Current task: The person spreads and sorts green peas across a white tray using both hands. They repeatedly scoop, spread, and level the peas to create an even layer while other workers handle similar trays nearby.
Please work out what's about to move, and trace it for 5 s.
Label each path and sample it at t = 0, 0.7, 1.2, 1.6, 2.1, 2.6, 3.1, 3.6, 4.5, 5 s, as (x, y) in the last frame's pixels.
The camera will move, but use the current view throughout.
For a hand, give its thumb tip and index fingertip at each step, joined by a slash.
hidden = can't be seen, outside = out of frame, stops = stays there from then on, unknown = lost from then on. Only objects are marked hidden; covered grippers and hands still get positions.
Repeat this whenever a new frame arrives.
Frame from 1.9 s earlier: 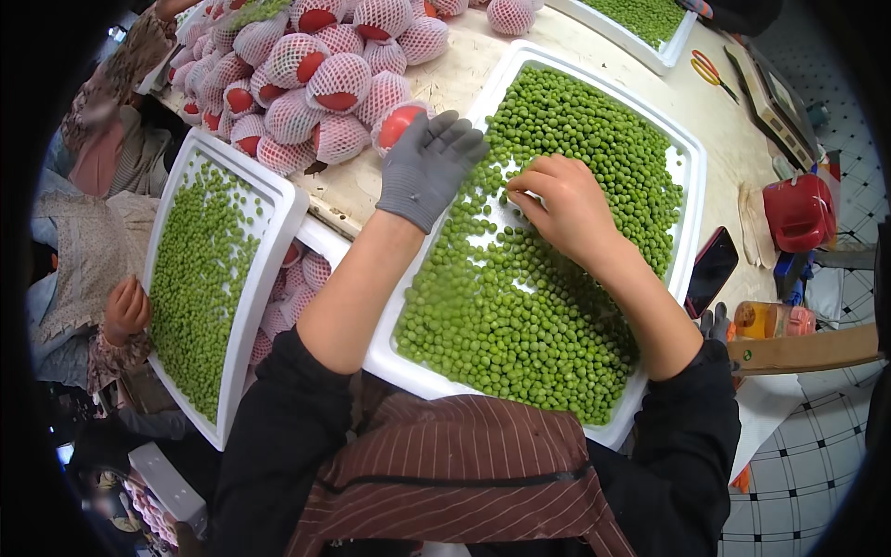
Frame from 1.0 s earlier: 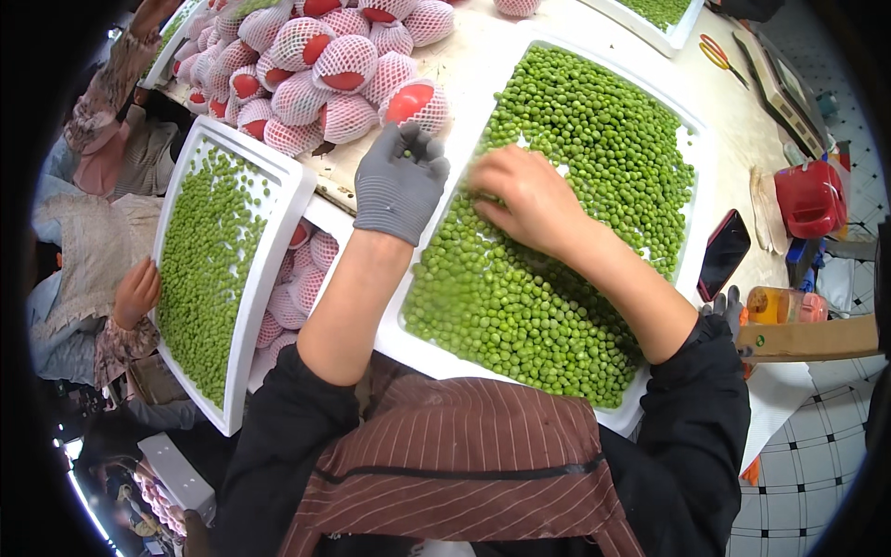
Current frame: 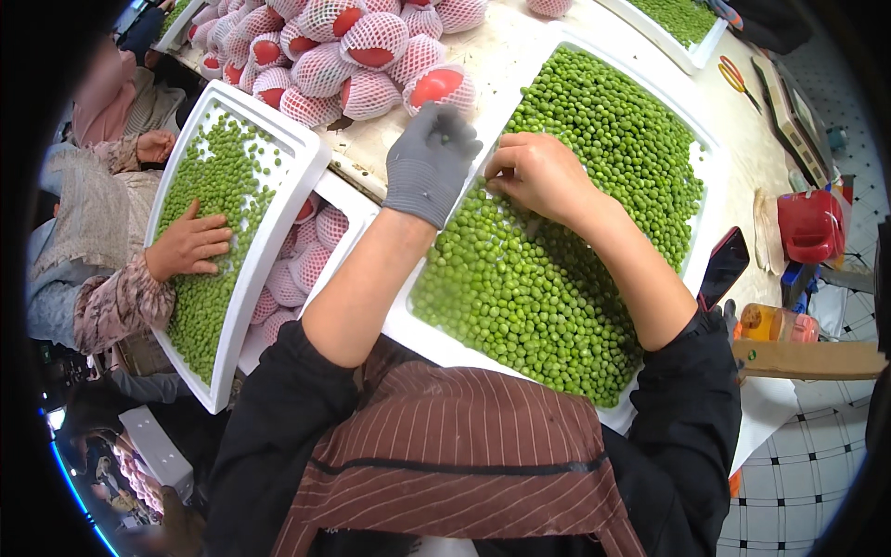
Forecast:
handful of green peas: hidden hidden hidden hidden hidden hidden hidden (547, 195) (513, 165) (491, 151)
left hand: (433, 103)/(448, 113) (481, 107)/(494, 121) (489, 118)/(506, 132) (570, 157)/(583, 171) (492, 116)/(501, 128) (495, 124)/(502, 131) (498, 125)/(504, 131) (545, 150)/(570, 164) (505, 120)/(534, 136) (489, 112)/(497, 129)
right hand: (497, 187)/(495, 180) (645, 204)/(648, 187) (591, 208)/(594, 209) (581, 179)/(578, 168) (530, 307)/(531, 274) (607, 209)/(612, 213) (565, 223)/(568, 223) (576, 198)/(584, 199) (567, 161)/(570, 159) (590, 212)/(591, 192)

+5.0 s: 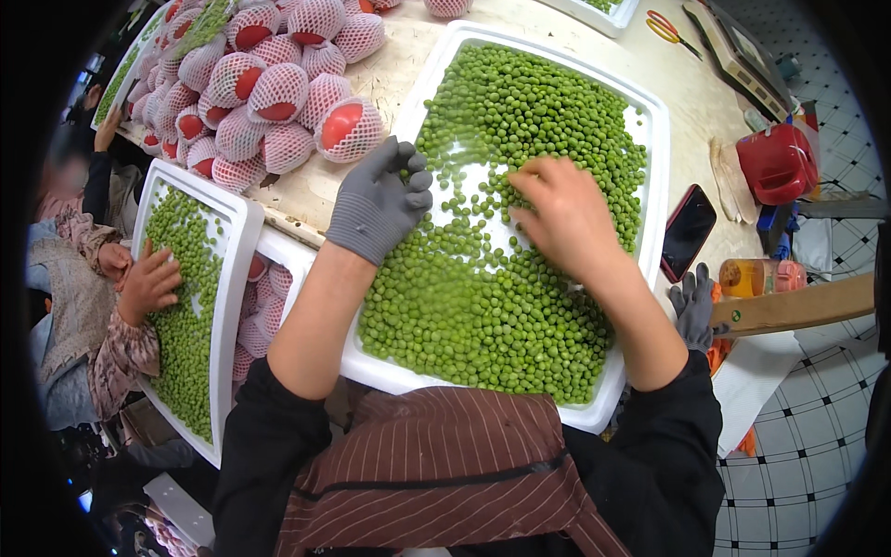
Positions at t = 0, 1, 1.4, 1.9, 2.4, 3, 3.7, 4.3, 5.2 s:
handful of green peas: (404, 175) (409, 176) (414, 178) (397, 172) (428, 183) (474, 203) (394, 163) (396, 165) (458, 201)
left hand: (393, 138)/(405, 152) (397, 139)/(411, 152) (403, 141)/(425, 151) (384, 131)/(396, 146) (365, 123)/(383, 137) (468, 150)/(488, 169) (380, 127)/(393, 139) (384, 132)/(396, 140) (455, 158)/(475, 175)
right hand: (519, 211)/(515, 191) (523, 182)/(521, 174) (527, 181)/(526, 177) (498, 154)/(499, 146) (477, 294)/(477, 288) (498, 201)/(499, 180) (547, 286)/(552, 270) (513, 293)/(524, 266) (533, 203)/(534, 199)

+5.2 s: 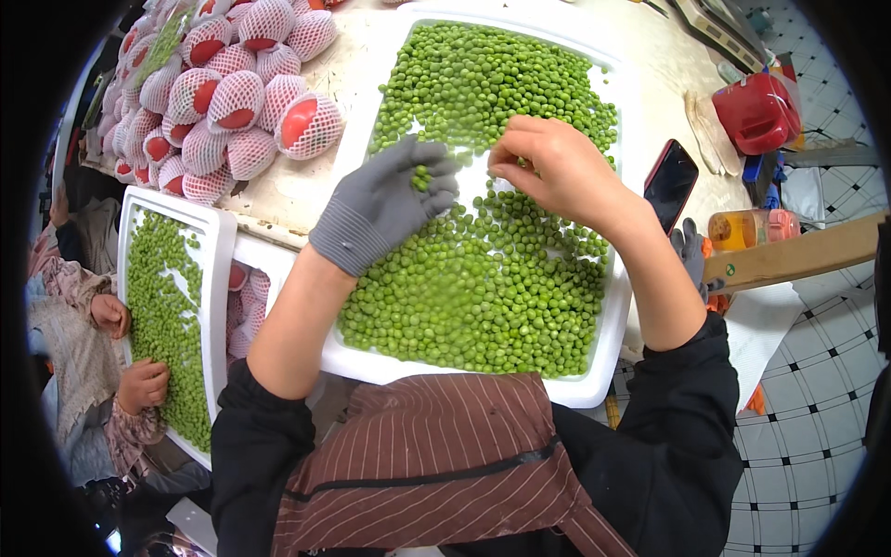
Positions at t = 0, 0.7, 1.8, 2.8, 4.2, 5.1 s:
handful of green peas: (420, 178) (395, 169) (371, 157) (370, 158) (437, 183) (402, 171)
left hand: (411, 136)/(435, 150) (381, 137)/(399, 143) (340, 124)/(374, 125) (342, 122)/(375, 124) (408, 132)/(454, 144) (383, 134)/(417, 137)
right hand: (500, 171)/(501, 168) (489, 161)/(494, 154) (449, 256)/(441, 237) (526, 159)/(531, 157) (460, 173)/(459, 166) (484, 161)/(488, 160)

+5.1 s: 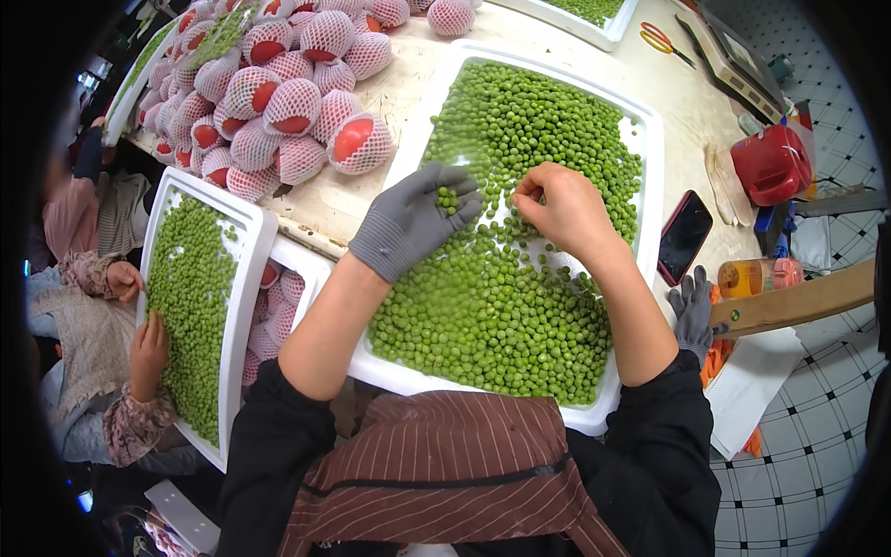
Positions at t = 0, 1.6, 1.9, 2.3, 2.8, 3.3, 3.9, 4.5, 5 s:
handful of green peas: (447, 201) (426, 190) (439, 187) (386, 180) (391, 179) (383, 179) (380, 179) (393, 180) (389, 178)
left hand: (433, 164)/(464, 171) (409, 154)/(434, 162) (422, 152)/(449, 162) (372, 148)/(386, 158) (377, 147)/(388, 158) (370, 147)/(384, 155) (368, 148)/(380, 156) (380, 145)/(396, 157) (383, 146)/(393, 156)
right hand: (520, 200)/(524, 199) (495, 200)/(499, 197) (507, 162)/(503, 147) (472, 186)/(464, 159) (460, 225)/(452, 182) (470, 270)/(465, 242) (457, 261)/(453, 244) (438, 162)/(443, 159) (492, 164)/(492, 158)

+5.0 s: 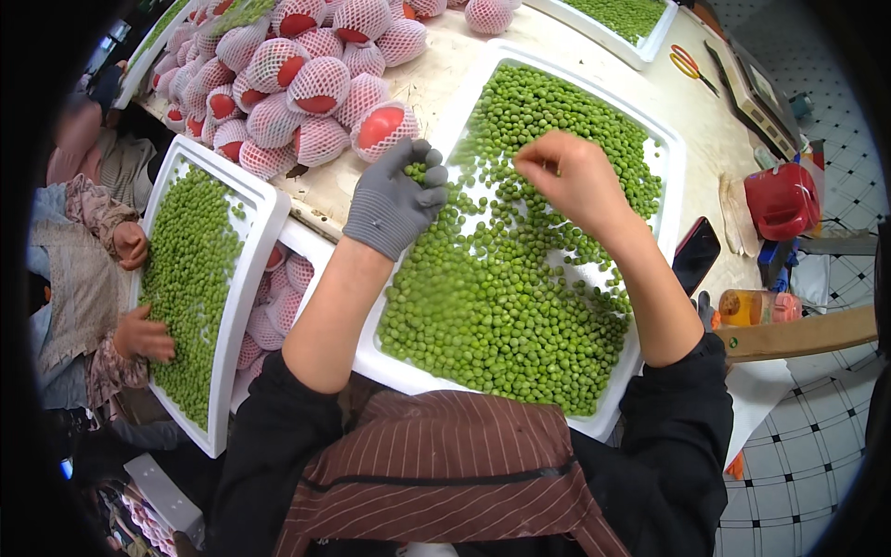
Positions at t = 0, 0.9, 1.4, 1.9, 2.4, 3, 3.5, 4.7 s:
handful of green peas: (415, 171) (435, 182) (425, 178) (425, 176) (455, 191) (441, 177) (438, 179) (460, 192)
left hand: (412, 137)/(421, 149) (434, 144)/(454, 157) (418, 140)/(431, 154) (418, 142)/(430, 155) (455, 159)/(471, 170) (436, 152)/(446, 159) (433, 144)/(446, 155) (451, 148)/(481, 163)
right hand: (521, 170)/(521, 163) (510, 158)/(508, 144) (493, 306)/(486, 287) (529, 168)/(529, 171) (515, 164)/(517, 160) (520, 224)/(529, 196) (534, 179)/(538, 183) (500, 178)/(500, 173)

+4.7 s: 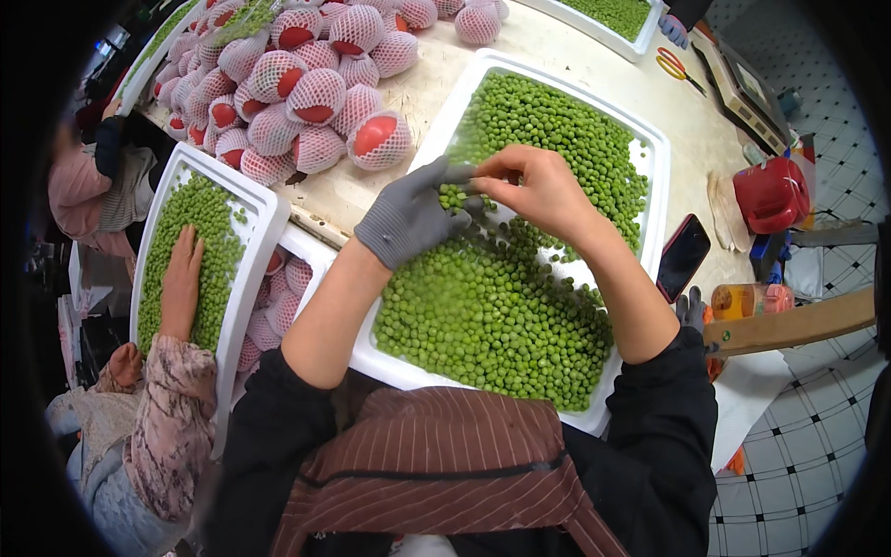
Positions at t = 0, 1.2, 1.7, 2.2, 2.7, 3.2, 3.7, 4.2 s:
handful of green peas: (451, 196) (439, 186) (428, 177) (434, 180) (439, 183) (431, 181) stops
left hand: (441, 155)/(470, 168) (442, 149)/(457, 158) (427, 148)/(440, 157) (434, 148)/(449, 158) (443, 156)/(460, 163) (426, 151)/(438, 158) stops
right hand: (488, 182)/(489, 177) (478, 180)/(479, 170) (485, 252)/(487, 253) (483, 249)/(489, 251) (512, 187)/(510, 168) (477, 324)/(488, 268) (517, 269)/(532, 228) (570, 207)/(569, 209)

